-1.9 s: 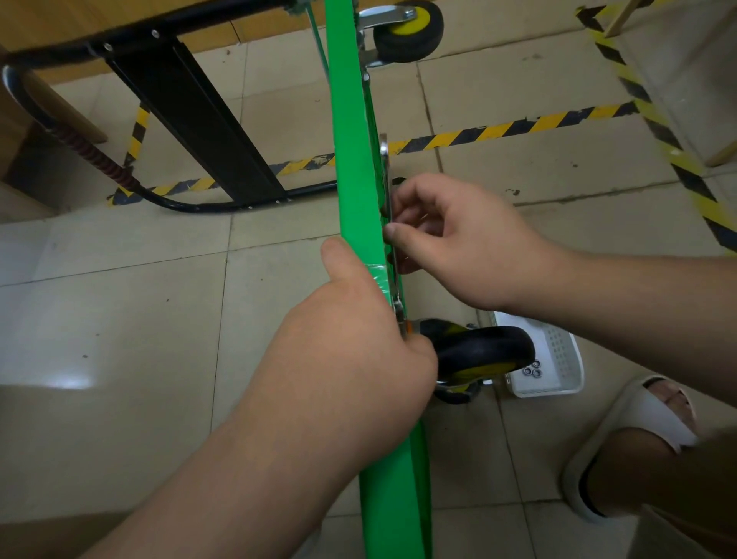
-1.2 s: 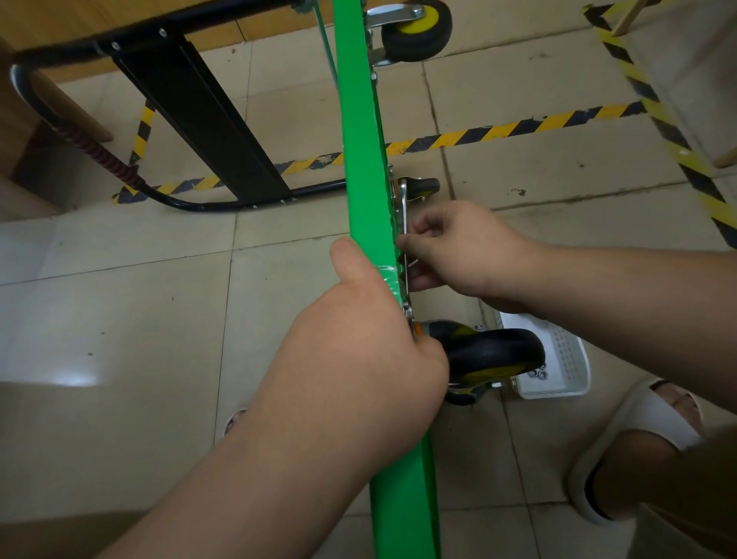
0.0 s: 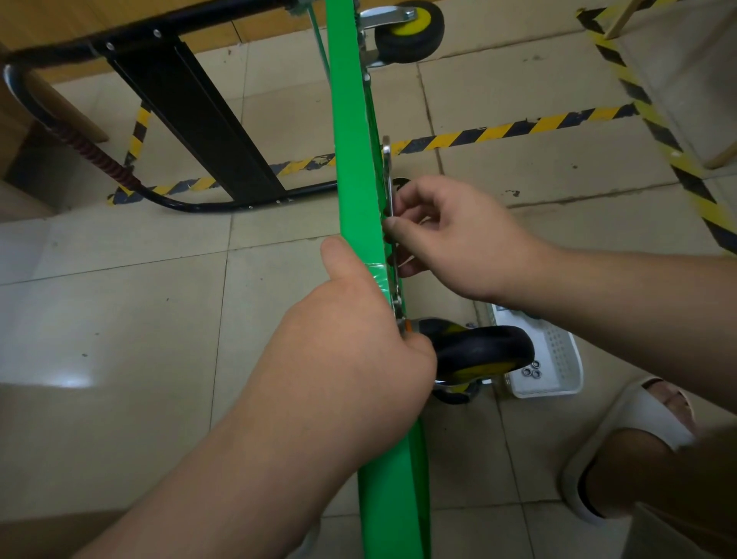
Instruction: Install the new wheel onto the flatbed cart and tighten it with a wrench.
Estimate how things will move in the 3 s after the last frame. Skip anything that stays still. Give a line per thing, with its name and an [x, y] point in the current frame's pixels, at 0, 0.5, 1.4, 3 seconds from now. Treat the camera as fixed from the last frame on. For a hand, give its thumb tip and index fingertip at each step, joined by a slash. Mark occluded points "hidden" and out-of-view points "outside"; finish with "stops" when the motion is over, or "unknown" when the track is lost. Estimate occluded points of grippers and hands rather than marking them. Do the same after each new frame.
silver open-end wrench: [390, 221] [398, 236] [401, 257] [506, 298]
left hand: [410, 313]/[358, 256] [409, 313]/[362, 264] [410, 315]/[363, 262] [406, 264]/[384, 242]
right hand: [387, 219]/[390, 220] [393, 232]/[394, 234] [394, 248]/[393, 256] [505, 308]/[507, 300]

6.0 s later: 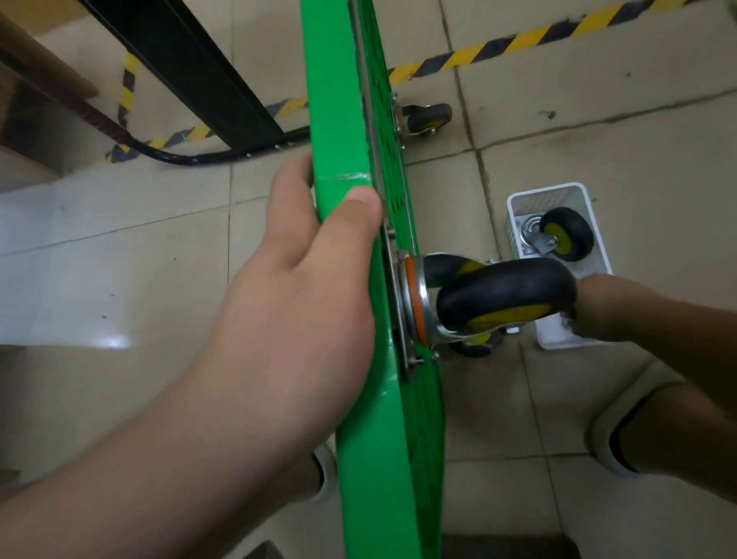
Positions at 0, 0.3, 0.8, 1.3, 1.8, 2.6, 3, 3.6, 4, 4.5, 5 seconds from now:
small silver hex nut: hidden [586, 269] [544, 200] [473, 224] [431, 225] [396, 230] stops
left hand: [376, 165]/[394, 136] [359, 177]/[359, 137] [357, 171]/[348, 127] [359, 173]/[349, 133] [357, 164]/[345, 124] [353, 171]/[345, 132] [353, 168]/[342, 129] stops
right hand: [580, 319]/[581, 313] [586, 280]/[579, 274] [534, 218]/[529, 195] [473, 238]/[438, 212] [423, 232]/[424, 229] [397, 239]/[392, 223] [385, 216]/[395, 225] [385, 203]/[403, 242] [385, 206]/[394, 221] [383, 196]/[418, 239] [386, 214]/[404, 240]

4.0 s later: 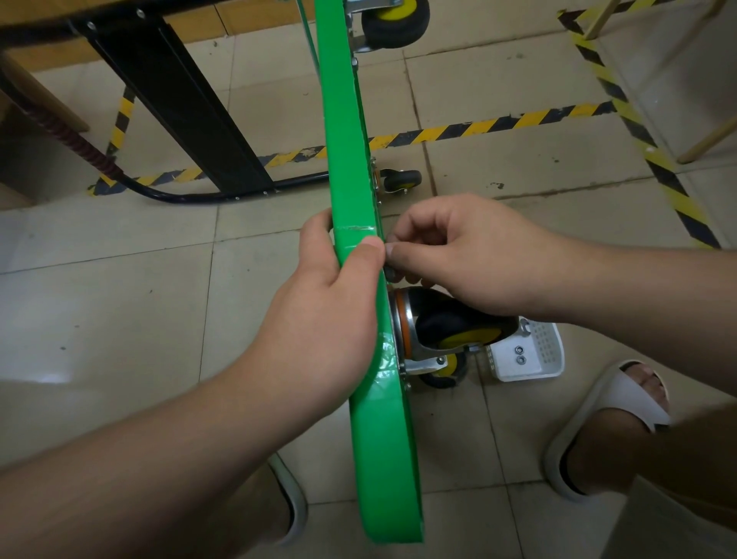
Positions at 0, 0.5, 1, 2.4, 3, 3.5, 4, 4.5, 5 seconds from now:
right hand: [381, 249]/[386, 260] [380, 242]/[402, 275] [382, 255]/[392, 275] [381, 252]/[402, 285] [380, 249]/[410, 282] [385, 273]/[388, 269] [387, 262]/[390, 266] [384, 267]/[394, 276] [387, 258]/[392, 267]

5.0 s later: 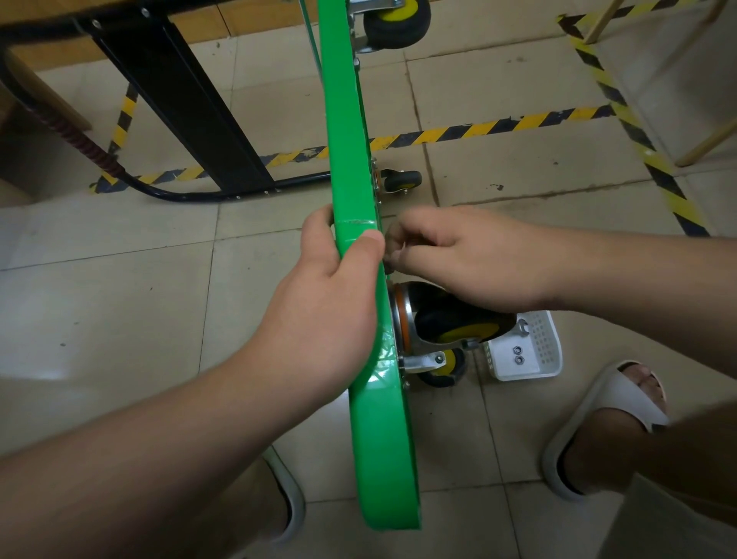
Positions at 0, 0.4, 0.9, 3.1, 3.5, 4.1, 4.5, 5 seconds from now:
silver open-end wrench: [521, 324] [521, 324] [521, 324] hidden hidden hidden [485, 232] [459, 143]
left hand: [364, 216]/[358, 192] [364, 216]/[356, 191] [366, 216]/[356, 188] [337, 213]/[372, 203] unknown
right hand: [386, 253]/[391, 262] [383, 259]/[398, 264] [382, 248]/[387, 269] [507, 339]/[505, 333] unknown

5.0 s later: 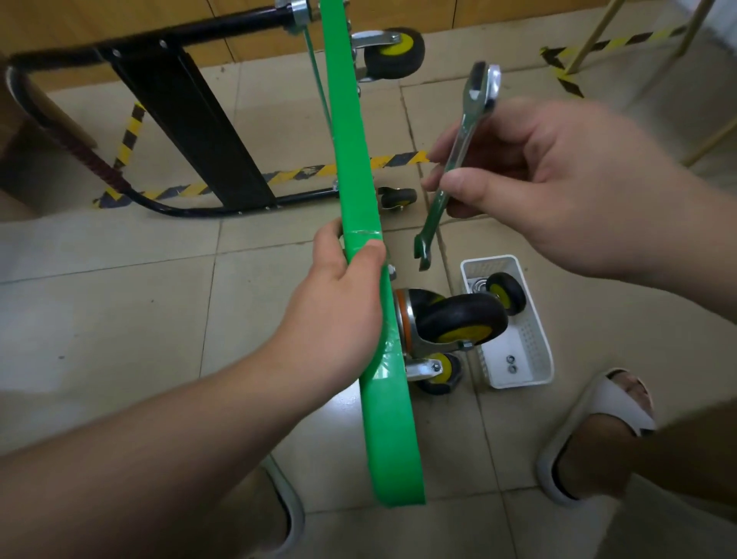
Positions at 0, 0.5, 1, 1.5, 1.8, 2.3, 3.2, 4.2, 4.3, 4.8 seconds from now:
silver open-end wrench: [454, 165] [416, 179] [394, 172] [398, 241] [405, 244] [398, 143] [390, 170] [397, 251] [403, 246] [396, 143]
right hand: [445, 178]/[430, 164] [410, 200]/[396, 182] [390, 164]/[387, 157] [398, 228]/[396, 240] [408, 226]/[402, 236] [397, 137]/[396, 127] [386, 164]/[384, 160] [396, 239]/[394, 251] [405, 229]/[400, 240] [396, 137]/[395, 128]

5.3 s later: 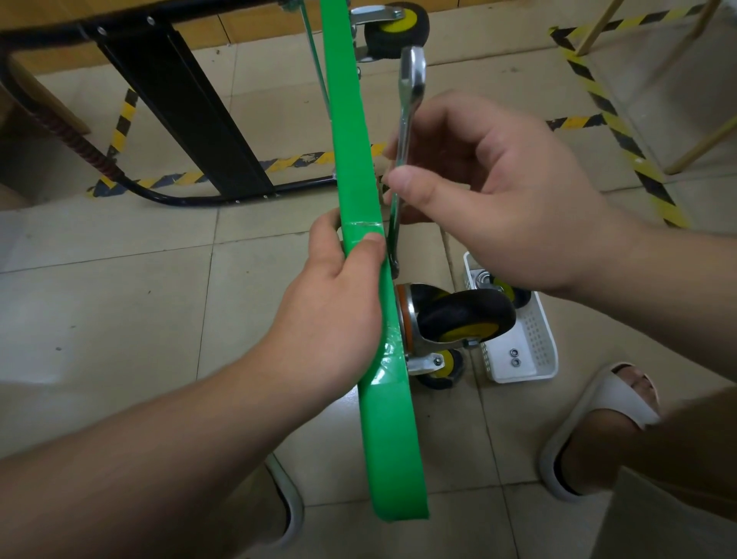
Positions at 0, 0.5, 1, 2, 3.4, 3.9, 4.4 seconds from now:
silver open-end wrench: [401, 164] [394, 163] [390, 226] [397, 139] [385, 185] [387, 216] [405, 116]
right hand: [399, 174]/[395, 157] [390, 148]/[390, 154] [384, 209]/[381, 222] [396, 143]/[395, 123] [377, 160]/[376, 173] [379, 190]/[369, 204] [407, 91]/[405, 99]

